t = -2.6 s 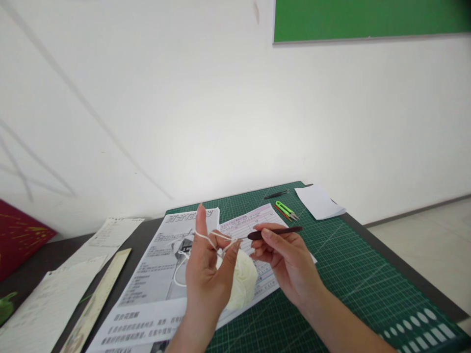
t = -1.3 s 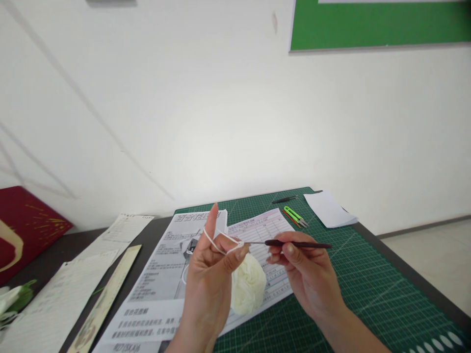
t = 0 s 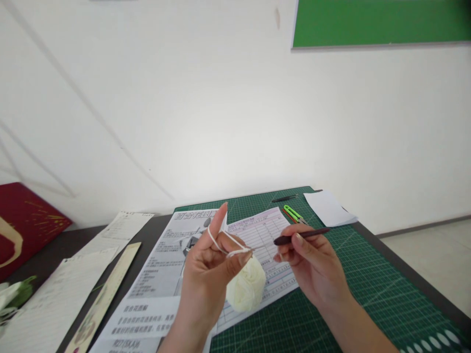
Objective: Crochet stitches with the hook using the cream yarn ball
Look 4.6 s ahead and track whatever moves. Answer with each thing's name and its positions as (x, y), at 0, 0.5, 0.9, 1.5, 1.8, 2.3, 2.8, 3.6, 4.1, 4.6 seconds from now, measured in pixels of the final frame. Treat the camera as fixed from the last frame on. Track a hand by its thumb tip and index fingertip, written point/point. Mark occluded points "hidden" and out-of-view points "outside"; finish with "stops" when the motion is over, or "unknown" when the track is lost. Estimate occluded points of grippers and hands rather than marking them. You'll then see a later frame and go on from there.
dark-handled crochet hook: (289, 239) (278, 239) (279, 240) (280, 245) (283, 242) (283, 243) (285, 251) (280, 245) (281, 241) (285, 265)
cream yarn strand with crochet stitches: (247, 251) (256, 248) (255, 247) (257, 247) (260, 250) (260, 250) (257, 251) (249, 253) (248, 249) (250, 241)
left hand: (248, 248)/(226, 207) (259, 248)/(240, 212) (257, 250)/(251, 218) (262, 250)/(255, 222) (261, 256)/(260, 224) (259, 251)/(259, 223) (257, 250)/(251, 217) (249, 254)/(248, 217) (243, 251)/(226, 213) (245, 250)/(220, 214)
right hand: (293, 237)/(287, 233) (278, 237)/(272, 233) (278, 239)/(272, 235) (263, 251)/(266, 240) (266, 249)/(270, 238) (265, 252)/(271, 241) (264, 253)/(265, 250) (272, 245)/(271, 240) (281, 241)/(276, 235) (275, 270)/(271, 255)

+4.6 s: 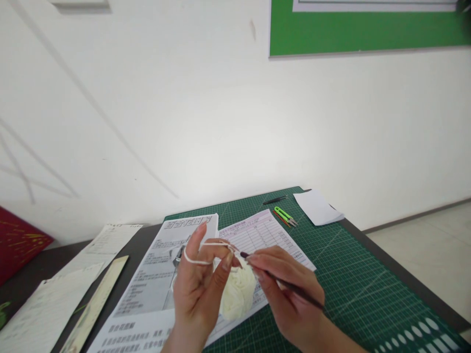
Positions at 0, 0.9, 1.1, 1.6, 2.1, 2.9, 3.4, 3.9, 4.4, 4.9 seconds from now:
dark-handled crochet hook: (267, 272) (257, 263) (258, 267) (261, 273) (268, 280) (284, 299) (242, 306) (239, 310) (245, 297) (282, 295)
cream yarn strand with crochet stitches: (232, 250) (217, 279) (217, 291) (217, 305) (218, 309) (219, 300) (220, 289) (221, 281) (220, 273) (224, 273)
left hand: (228, 259)/(200, 225) (212, 285)/(207, 216) (208, 292)/(211, 220) (203, 307)/(214, 226) (202, 310)/(217, 230) (205, 298)/(215, 225) (209, 288)/(211, 221) (209, 285)/(195, 218) (211, 281)/(178, 227) (216, 274)/(193, 223)
right hand: (259, 277)/(252, 263) (262, 264)/(256, 256) (263, 267)/(256, 261) (270, 268)/(261, 270) (282, 277)/(270, 278) (288, 312)/(270, 304) (260, 348)/(254, 321) (248, 343)/(236, 320) (253, 339)/(239, 324) (277, 308)/(261, 295)

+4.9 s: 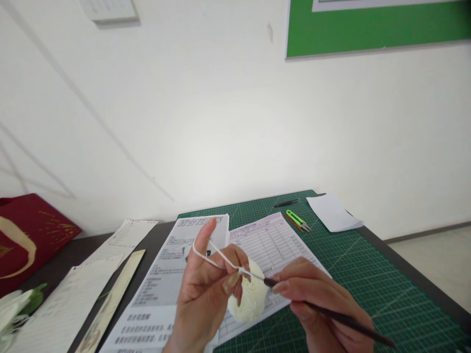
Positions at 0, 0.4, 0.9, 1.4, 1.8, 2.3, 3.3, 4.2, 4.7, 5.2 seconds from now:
dark-handled crochet hook: (302, 300) (306, 280) (281, 254) (289, 275) (265, 281) (277, 264) (283, 265) (289, 264) (278, 255) (275, 257)
cream yarn strand with crochet stitches: (241, 272) (245, 277) (248, 269) (251, 258) (248, 262) (241, 265) (236, 275) (236, 283) (244, 276) (250, 268)
left hand: (233, 273)/(211, 221) (234, 275)/(223, 220) (241, 275)/(221, 229) (244, 258)/(216, 221) (242, 262)/(230, 223) (238, 270)/(227, 220) (230, 278)/(232, 220) (227, 283)/(237, 221) (245, 284)/(229, 226) (251, 272)/(242, 222)
right hand: (296, 312)/(281, 298) (310, 286)/(295, 284) (282, 248)/(272, 249) (277, 275)/(273, 262) (276, 305)/(258, 292) (283, 272)/(277, 260) (293, 268)/(289, 265) (299, 266)/(293, 264) (283, 249)/(274, 248) (277, 255)/(270, 252)

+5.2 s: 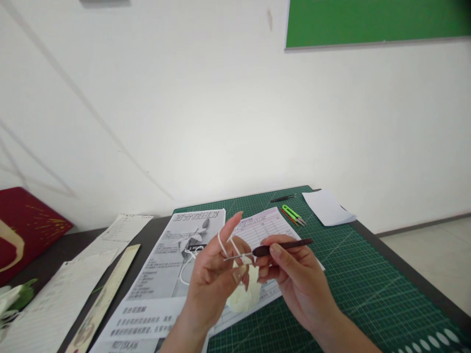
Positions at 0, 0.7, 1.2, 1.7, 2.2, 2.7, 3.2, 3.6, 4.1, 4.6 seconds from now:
dark-handled crochet hook: (269, 249) (269, 248) (265, 250) (264, 247) (266, 246) (281, 263) (267, 267) (267, 269) (278, 269) (286, 272)
cream yarn strand with crochet stitches: (245, 260) (242, 258) (234, 258) (234, 257) (239, 259) (244, 248) (236, 266) (235, 288) (238, 294) (235, 293)
left hand: (246, 263)/(238, 215) (238, 258)/(239, 223) (238, 265)/(241, 222) (236, 258)/(243, 224) (234, 265)/(228, 222) (242, 254)/(220, 216) (228, 272)/(224, 209) (222, 290)/(233, 219) (221, 298)/(238, 226) (223, 295)/(241, 223)
right hand: (272, 247)/(265, 244) (269, 244)/(264, 243) (262, 250)/(258, 246) (263, 246)/(259, 244) (268, 241)/(263, 240) (270, 264)/(269, 254) (267, 277)/(266, 271) (279, 267)/(269, 265) (292, 266)/(279, 273) (300, 273)/(287, 276)

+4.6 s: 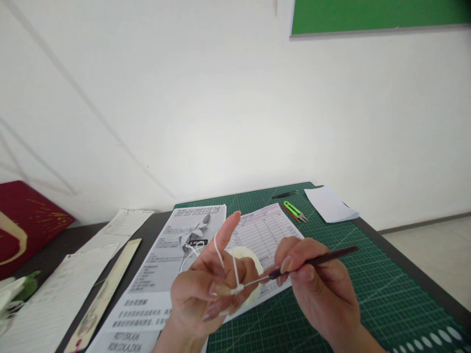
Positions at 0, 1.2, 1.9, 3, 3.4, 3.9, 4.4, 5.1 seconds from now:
dark-handled crochet hook: (290, 269) (254, 294) (291, 288) (273, 247) (269, 275) (270, 265) (279, 256) (285, 255)
cream yarn strand with crochet stitches: (237, 289) (237, 265) (239, 262) (246, 254) (243, 248) (230, 255) (227, 259) (234, 252)
left hand: (224, 292)/(243, 218) (225, 266)/(213, 205) (230, 263)/(221, 206) (245, 259)/(231, 221) (238, 247)/(222, 210) (222, 261)/(227, 209) (221, 263)/(230, 212) (236, 253)/(235, 220)
right hand: (305, 270)/(290, 272) (258, 324)/(242, 323) (280, 293)/(267, 284) (276, 241)/(266, 239) (267, 284)/(254, 266) (270, 273)/(264, 267) (285, 261)/(279, 255) (289, 258)/(282, 254)

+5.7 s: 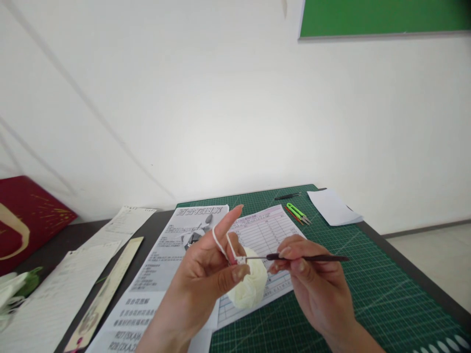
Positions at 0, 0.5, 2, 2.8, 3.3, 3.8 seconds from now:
dark-handled crochet hook: (291, 258) (293, 262) (285, 259) (291, 257) (285, 269) (265, 273)
cream yarn strand with crochet stitches: (241, 261) (240, 270) (243, 261) (252, 249) (250, 256) (249, 254)
left hand: (248, 264)/(239, 211) (247, 278)/(240, 212) (248, 261)/(217, 198) (255, 247)/(213, 205) (253, 255)/(216, 201) (250, 253)/(224, 203)
right hand: (296, 261)/(289, 258) (298, 267)/(294, 268) (280, 262)/(280, 250) (280, 259)/(279, 249) (276, 271)/(274, 265) (274, 298)/(258, 286)

